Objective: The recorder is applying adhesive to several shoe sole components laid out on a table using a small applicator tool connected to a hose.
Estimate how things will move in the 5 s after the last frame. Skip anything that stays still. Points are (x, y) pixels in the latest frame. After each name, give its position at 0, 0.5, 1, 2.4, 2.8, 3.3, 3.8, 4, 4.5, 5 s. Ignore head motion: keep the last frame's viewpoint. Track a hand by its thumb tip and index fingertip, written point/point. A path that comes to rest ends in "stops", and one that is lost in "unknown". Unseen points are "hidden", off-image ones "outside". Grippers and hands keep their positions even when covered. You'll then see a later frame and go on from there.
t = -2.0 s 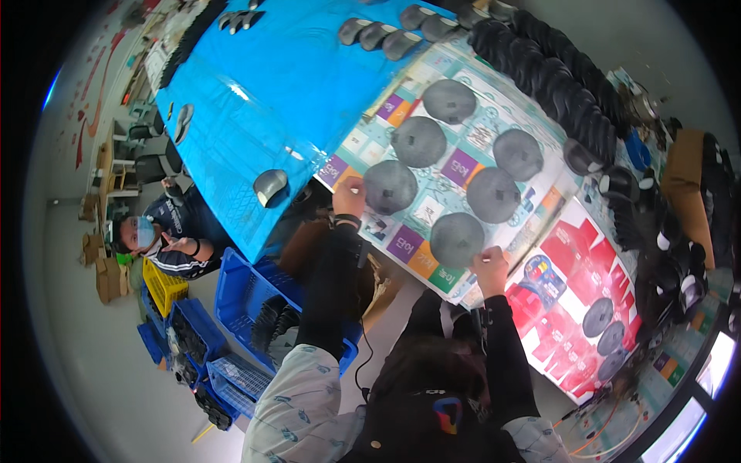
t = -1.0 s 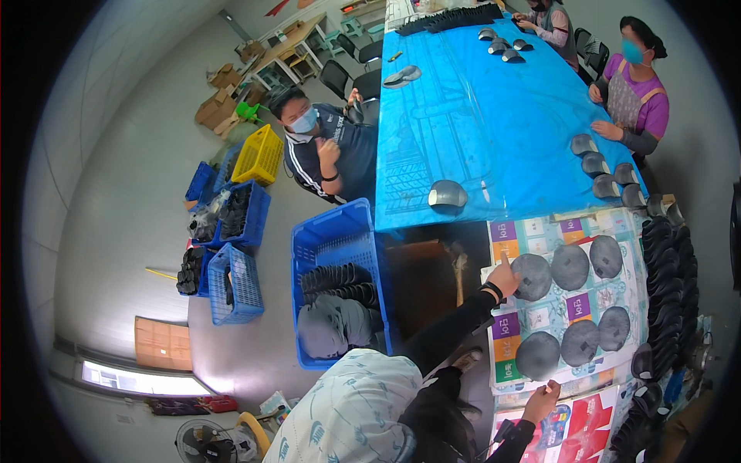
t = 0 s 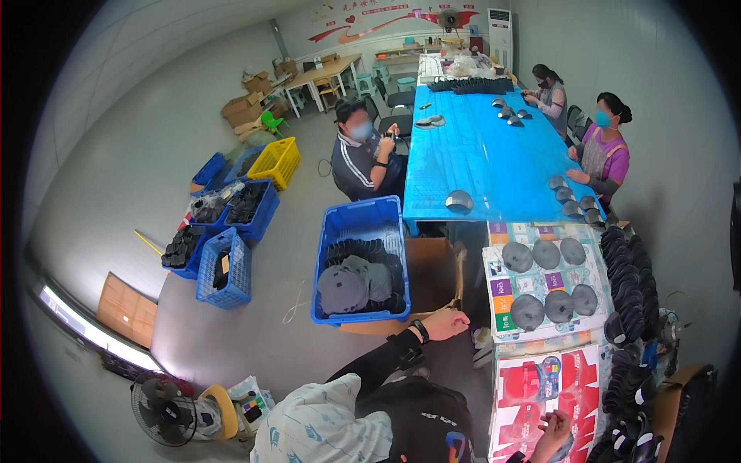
round gray pad: (558, 444) (558, 444) (558, 444) (565, 454) (563, 454) (570, 445) (549, 327) (544, 281) (553, 256) (560, 247)
round gray pad: outside outside outside outside outside outside (582, 408) (577, 340) (563, 279) (561, 281)
left hand: (466, 327)/(466, 323) (433, 284)/(431, 256) (442, 282)/(452, 259) (562, 447)/(568, 443) (561, 449)/(562, 444) (545, 442)/(550, 437) (517, 317)/(518, 309) (512, 285)/(516, 278) (520, 277)/(521, 271) (521, 276)/(525, 273)
right hand: (552, 418)/(554, 412) (538, 431)/(540, 428) outside/(508, 462) outside outside outside (592, 406)/(591, 408) (584, 336)/(586, 340) (575, 286)/(577, 289) (573, 292)/(577, 290)

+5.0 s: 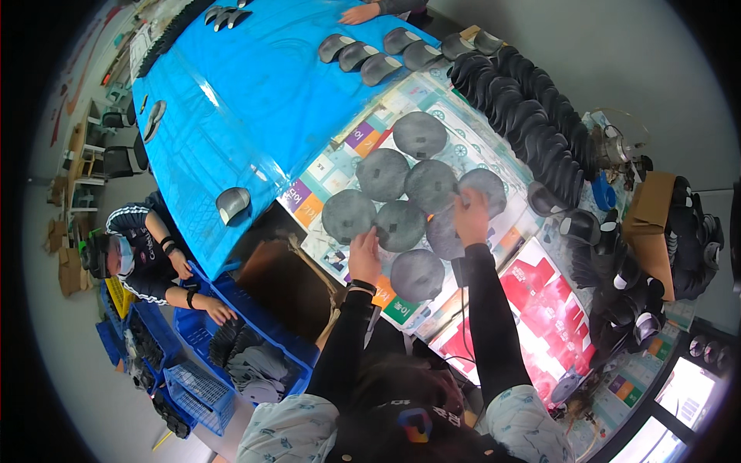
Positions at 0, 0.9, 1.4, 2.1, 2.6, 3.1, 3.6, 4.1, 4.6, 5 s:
printed cardboard sheet for carrying pads: (411, 204) (411, 204) (411, 204) (416, 215) (330, 181) (291, 128) (249, 62) stops
round gray pad: (399, 225) (356, 292) (356, 292) (356, 292) (280, 242) hidden hidden hidden hidden hidden
round gray pad: (431, 185) (389, 246) (389, 246) (389, 246) (263, 179) hidden hidden hidden hidden hidden
left hand: (374, 239)/(375, 229) (360, 271)/(352, 270) (359, 267)/(352, 271) (358, 264)/(362, 267) (326, 274)/(327, 264) (329, 179)/(329, 171) (372, 293)/(381, 285) (371, 366)/(374, 353) (372, 377)/(374, 363) (375, 377)/(374, 363)
right hand: (461, 199)/(465, 192) outside outside/(391, 440) (554, 371)/(557, 351) (591, 379)/(592, 362) (595, 414)/(590, 412) (547, 418)/(544, 417) (568, 376)/(573, 371) stops

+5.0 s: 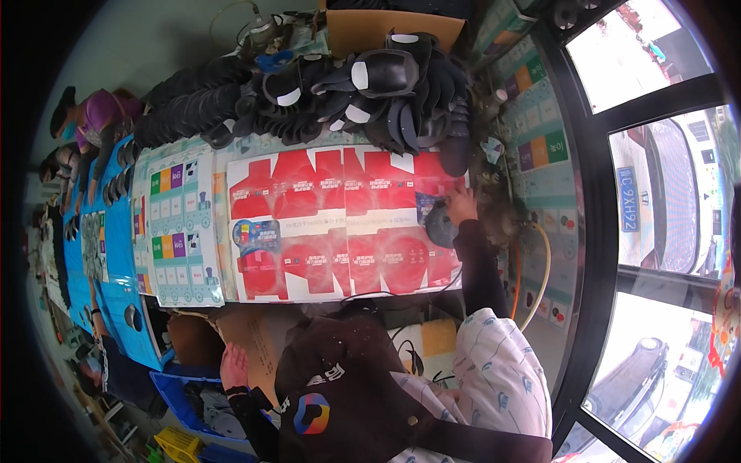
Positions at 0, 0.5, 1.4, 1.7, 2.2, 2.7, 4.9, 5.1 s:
round gray pad: (442, 225) (452, 219) (204, 298) (162, 339) (138, 348) (153, 340) (144, 354) (144, 354)
stack of dark round pads: (234, 424) (234, 424) (234, 424) (234, 424) (234, 424) (234, 424) (249, 318) (251, 308)
left hand: (227, 352)/(229, 343) (239, 354)/(238, 347) (229, 398)/(229, 392) (260, 428)/(260, 422) (316, 437)/(316, 432) (277, 440)/(278, 435) (217, 333)/(216, 322) (216, 323)/(215, 311)
right hand: (448, 201)/(448, 197) (452, 196)/(445, 189) (199, 284)/(198, 274) (156, 339)/(155, 333) (137, 342)/(137, 335) (149, 333)/(148, 326) (238, 295)/(241, 292) (249, 273)/(252, 270)

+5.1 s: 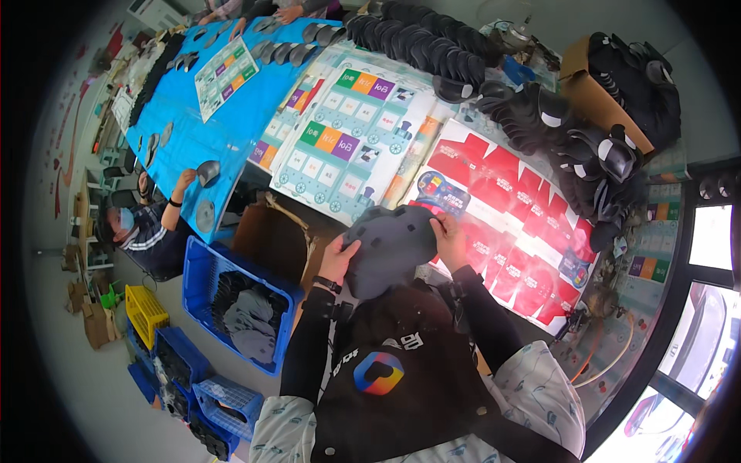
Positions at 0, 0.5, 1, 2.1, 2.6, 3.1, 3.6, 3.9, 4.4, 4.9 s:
stack of dark round pads: (386, 249) (314, 252) (328, 258) (412, 272) (422, 270) (412, 265) (355, 254) (346, 260) (417, 264) (410, 251)
dark round pad: hidden hidden hidden hidden hidden hidden hidden hidden (444, 262) (507, 271)
left hand: (358, 243)/(360, 231) (296, 250)/(298, 240) (305, 253)/(307, 244) (399, 257)/(407, 252) (414, 263)/(421, 255) (404, 251)/(410, 242) (342, 245)/(348, 233) (335, 253)/(339, 240) (415, 248)/(422, 237) (413, 240)/(417, 228)
right hand: (431, 222)/(434, 220) (446, 217)/(447, 216) (438, 212)/(443, 208) (455, 267)/(454, 261) (459, 256)/(464, 254) (469, 253)/(472, 254) (486, 250)/(486, 251) (477, 242)/(476, 243) (468, 262)/(467, 262) (522, 278)/(519, 277)

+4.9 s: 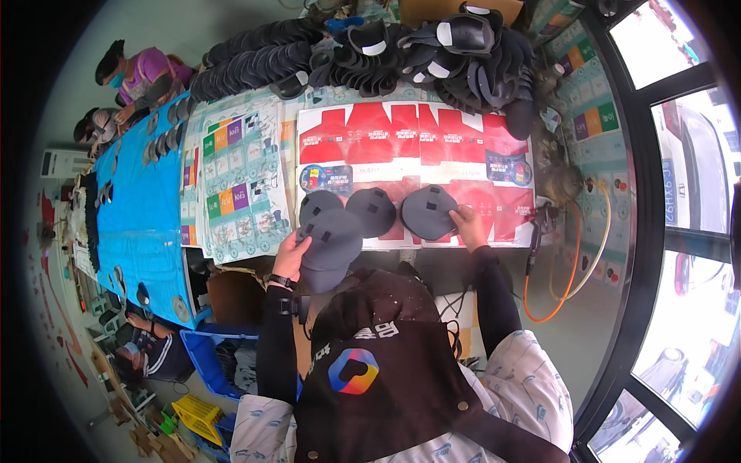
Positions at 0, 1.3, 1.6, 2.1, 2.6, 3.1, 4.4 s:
stack of dark round pads: (329, 247) (335, 245) (353, 237) (281, 250) (303, 219) hidden hidden
dark round pad: hidden hidden hidden hidden hidden (295, 224) (423, 152)
left hand: (311, 239)/(312, 226) (316, 237)/(317, 225) (334, 224)/(334, 214) (269, 244)/(272, 236) (288, 214)/(291, 212) (303, 217)/(304, 207) (278, 242)/(279, 244)
right hand: (450, 211)/(448, 211) (492, 213)/(500, 212) (404, 210)/(404, 203) (338, 159)/(342, 157) (319, 176)/(332, 173) (390, 152)/(391, 149) (436, 158)/(433, 149)

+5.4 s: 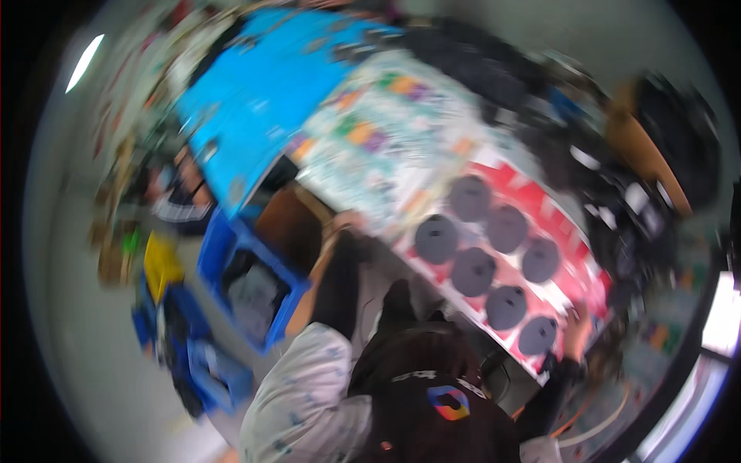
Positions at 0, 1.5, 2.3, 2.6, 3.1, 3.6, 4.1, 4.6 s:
dark round pad: hidden (247, 309) (434, 307) (494, 324) (554, 325) (561, 291) (560, 291) (568, 296)
dark round pad: hidden hidden (257, 314) (260, 316) (252, 300) (342, 303) (440, 299) (561, 332)
left hand: (360, 209)/(357, 213) (227, 305)/(227, 307) (261, 322)/(245, 320) (247, 316)/(242, 317) (245, 290)/(243, 288) (325, 289)/(323, 283) (429, 278)/(428, 269) (520, 307)/(521, 294)
right hand: (572, 311)/(574, 302) (452, 322)/(456, 316) (439, 306)/(449, 294) (502, 328)/(512, 321) (563, 332)/(568, 329) (572, 296)/(570, 292) (575, 297)/(579, 296) (568, 341)/(571, 334)

